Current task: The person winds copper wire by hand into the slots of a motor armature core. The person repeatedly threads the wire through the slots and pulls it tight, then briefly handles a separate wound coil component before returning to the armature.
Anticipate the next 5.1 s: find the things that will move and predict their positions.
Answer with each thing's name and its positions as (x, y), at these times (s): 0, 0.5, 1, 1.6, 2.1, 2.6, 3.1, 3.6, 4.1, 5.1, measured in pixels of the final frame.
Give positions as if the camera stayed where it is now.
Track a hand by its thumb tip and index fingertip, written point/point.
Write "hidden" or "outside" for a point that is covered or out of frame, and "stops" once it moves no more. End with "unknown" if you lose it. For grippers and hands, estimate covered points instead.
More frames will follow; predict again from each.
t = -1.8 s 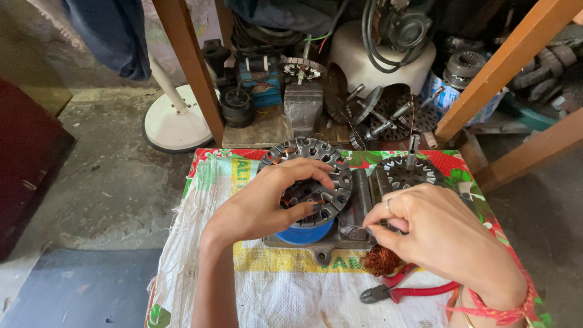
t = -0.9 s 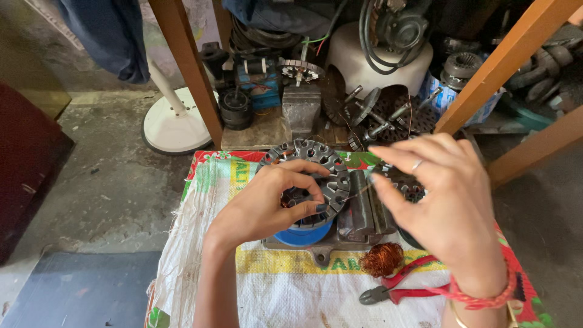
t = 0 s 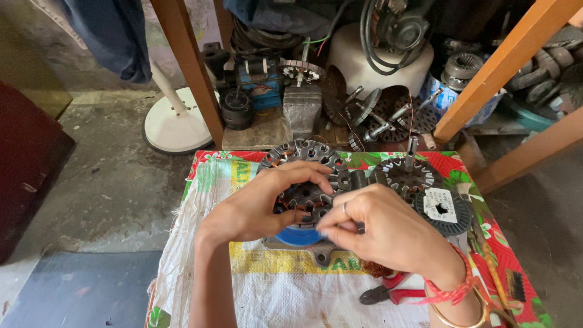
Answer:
thin copper wire strand: (314, 224) (343, 224) (346, 211) (343, 211) (342, 208) (342, 206) (357, 175) (329, 199) (324, 206) (343, 215)
left hand: (303, 220)/(326, 191) (304, 221)/(328, 189) (312, 220)/(329, 196) (314, 222)/(333, 193) (314, 221)/(333, 192) (314, 219)/(333, 190) (313, 206)/(316, 198) (316, 206)/(319, 195) (312, 211)/(319, 196) (303, 215)/(327, 184)
right hand: (326, 236)/(320, 230) (354, 230)/(351, 225) (370, 214)/(368, 203) (366, 214)/(357, 208) (364, 210)/(359, 202) (365, 203)/(361, 196) (387, 154)/(383, 151) (344, 212)/(319, 179) (330, 215)/(328, 202) (364, 221)/(365, 214)

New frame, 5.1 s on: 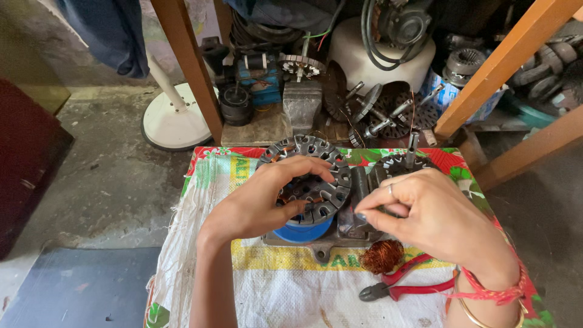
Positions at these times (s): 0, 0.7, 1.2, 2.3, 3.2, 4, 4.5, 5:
thin copper wire strand: (343, 211) (334, 196) (325, 206) (346, 204) (334, 195) (312, 218) (334, 223) (342, 206)
left hand: (302, 211)/(327, 180) (316, 205)/(319, 197) (310, 216)/(319, 206) (311, 210)/(328, 179) (315, 207)/(317, 199) (303, 205)/(321, 181) (307, 206)/(322, 183) (308, 207)/(321, 183)
right hand: (364, 218)/(365, 210) (356, 187)/(347, 164) (333, 216)/(331, 203) (363, 209)/(362, 195) (358, 179)/(352, 156) (327, 230)/(315, 222) (352, 237)/(344, 226) (368, 214)/(363, 205)

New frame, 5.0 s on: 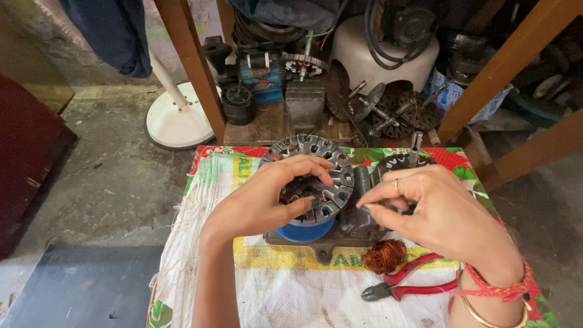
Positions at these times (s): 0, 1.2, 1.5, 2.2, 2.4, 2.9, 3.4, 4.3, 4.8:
thin copper wire strand: (344, 206) (327, 197) (325, 207) (343, 217) (346, 210) (360, 181) (334, 195) (325, 232) (351, 218)
left hand: (310, 207)/(323, 183) (320, 205)/(322, 194) (313, 200)/(324, 183) (318, 204)/(329, 180) (318, 204)/(328, 180) (317, 209)/(325, 194) (318, 204)/(319, 196) (312, 207)/(329, 178) (316, 210)/(331, 183)
right hand: (371, 214)/(366, 205) (332, 209)/(329, 191) (335, 223)/(332, 215) (362, 228)/(358, 223) (366, 224)/(365, 210) (392, 178)/(387, 164) (358, 198)/(342, 174) (339, 254)/(328, 246) (379, 236)/(375, 223)

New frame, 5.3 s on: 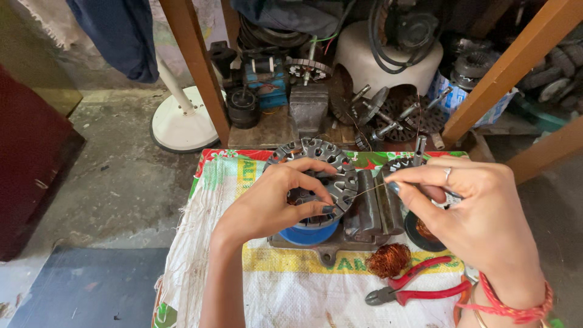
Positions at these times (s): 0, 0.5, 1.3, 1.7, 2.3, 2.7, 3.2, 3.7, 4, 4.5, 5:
thin copper wire strand: (364, 191) (334, 200) (339, 229) (355, 212) (366, 180) (331, 199) (329, 201) (334, 228) (350, 218) (367, 186) (335, 198)
left hand: (322, 212)/(327, 204) (326, 207)/(328, 196) (313, 209)/(328, 185) (316, 208)/(329, 186) (322, 206)/(322, 200) (324, 204)/(322, 196) (318, 205)/(320, 195) (312, 201)/(331, 181) (318, 205)/(331, 183) (320, 211)/(330, 199) (324, 204)/(325, 197)
right hand: (404, 190)/(397, 175) (341, 214)/(334, 192) (351, 249)/(349, 240) (382, 227)/(384, 216) (397, 167)/(398, 156) (335, 205)/(325, 178) (337, 207)/(339, 205) (348, 254)/(343, 245) (374, 234)/(374, 224) (399, 185)/(398, 172) (344, 205)/(333, 183)

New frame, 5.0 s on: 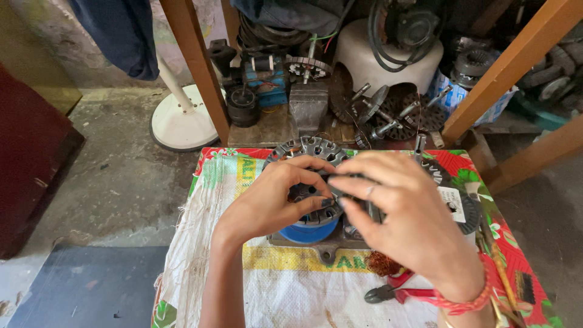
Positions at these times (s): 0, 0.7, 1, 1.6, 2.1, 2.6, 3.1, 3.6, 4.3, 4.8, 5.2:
thin copper wire strand: (334, 197) (325, 210) (333, 225) (351, 205) (353, 202) (357, 182) (331, 197) (331, 222) (345, 204) stops
left hand: (324, 202)/(325, 195) (311, 205)/(329, 191) (316, 207)/(329, 187) (321, 212)/(329, 196) (321, 209)/(330, 196) (325, 203)/(324, 198) (324, 202)/(324, 195) (314, 204)/(328, 183) (324, 206)/(333, 190) (324, 204)/(333, 186) (323, 206)/(335, 181)
right hand: (343, 203)/(332, 182) (335, 226)/(332, 219) (344, 246)/(345, 238) (367, 207)/(371, 195) (383, 206)/(383, 195) (389, 168)/(386, 155) (339, 209)/(338, 196) (341, 241)/(338, 237) (365, 211)/(367, 200) stops

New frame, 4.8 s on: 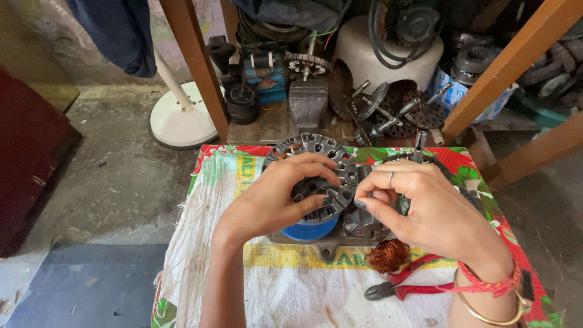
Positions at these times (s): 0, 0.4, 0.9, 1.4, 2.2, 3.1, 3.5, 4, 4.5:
thin copper wire strand: (344, 200) (342, 202) (344, 194) (344, 196) (369, 165) hidden hidden (365, 188) (366, 198)
grey spool of copper wire with white label: (465, 201) (465, 201) (465, 201) (465, 201) (465, 201) (461, 206) (457, 120) (368, 101) (329, 72)
left hand: (324, 202)/(333, 184) (323, 204)/(335, 179) (323, 203)/(333, 179) (325, 204)/(334, 179) (334, 199)/(341, 179) (357, 189)/(341, 210) (378, 191)/(365, 140) (330, 126)/(330, 107) (286, 111)/(292, 102)
right hand: (364, 207)/(365, 197) (361, 210)/(364, 200) (363, 195)/(365, 185) (361, 197)/(362, 189) (394, 140)/(395, 136) (471, 193)/(468, 181) (481, 125)/(491, 102) (393, 144)/(398, 114) (479, 127)/(503, 100)

